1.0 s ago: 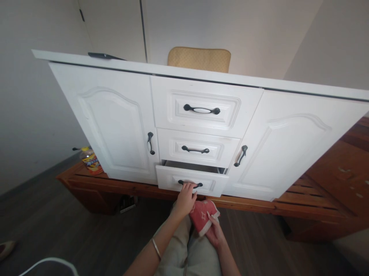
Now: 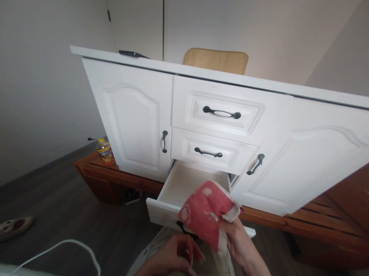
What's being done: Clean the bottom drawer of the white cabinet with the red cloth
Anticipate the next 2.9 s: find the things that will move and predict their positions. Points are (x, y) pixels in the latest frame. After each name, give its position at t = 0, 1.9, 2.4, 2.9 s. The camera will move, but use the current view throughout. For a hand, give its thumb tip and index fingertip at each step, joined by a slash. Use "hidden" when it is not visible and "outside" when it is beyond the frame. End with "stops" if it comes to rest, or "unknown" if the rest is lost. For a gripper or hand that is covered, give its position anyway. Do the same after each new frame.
red patterned cloth: (208, 214) hidden hidden (179, 169)
left hand: (194, 275)/(191, 259) (190, 258)/(190, 252) (189, 257)/(191, 252) (189, 254)/(190, 251)

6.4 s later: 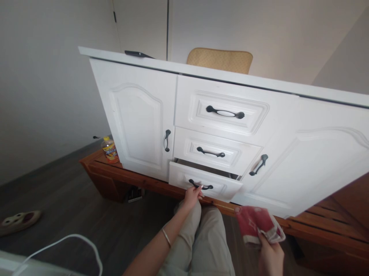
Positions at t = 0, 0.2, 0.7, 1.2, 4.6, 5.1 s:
red patterned cloth: (257, 225) (245, 211) (209, 175) (180, 178) (182, 239) (210, 229)
left hand: (203, 184)/(202, 193) (203, 178)/(201, 188) (197, 211)/(197, 215) (203, 219)/(201, 216) unknown
right hand: (258, 229)/(259, 227) (245, 214)/(246, 213) (205, 182)/(209, 172) (183, 185)/(178, 180) (189, 232)/(189, 227) (218, 229)/(216, 225)

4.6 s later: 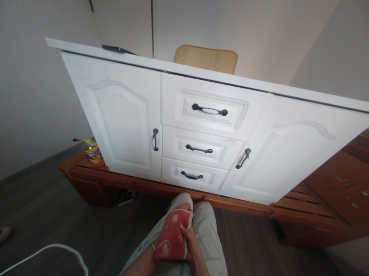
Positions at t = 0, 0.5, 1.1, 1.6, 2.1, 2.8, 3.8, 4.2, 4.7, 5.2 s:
red patterned cloth: (174, 235) (200, 222) (195, 222) stops
right hand: (180, 228)/(180, 223) (208, 221)/(206, 218) (202, 219)/(200, 214) stops

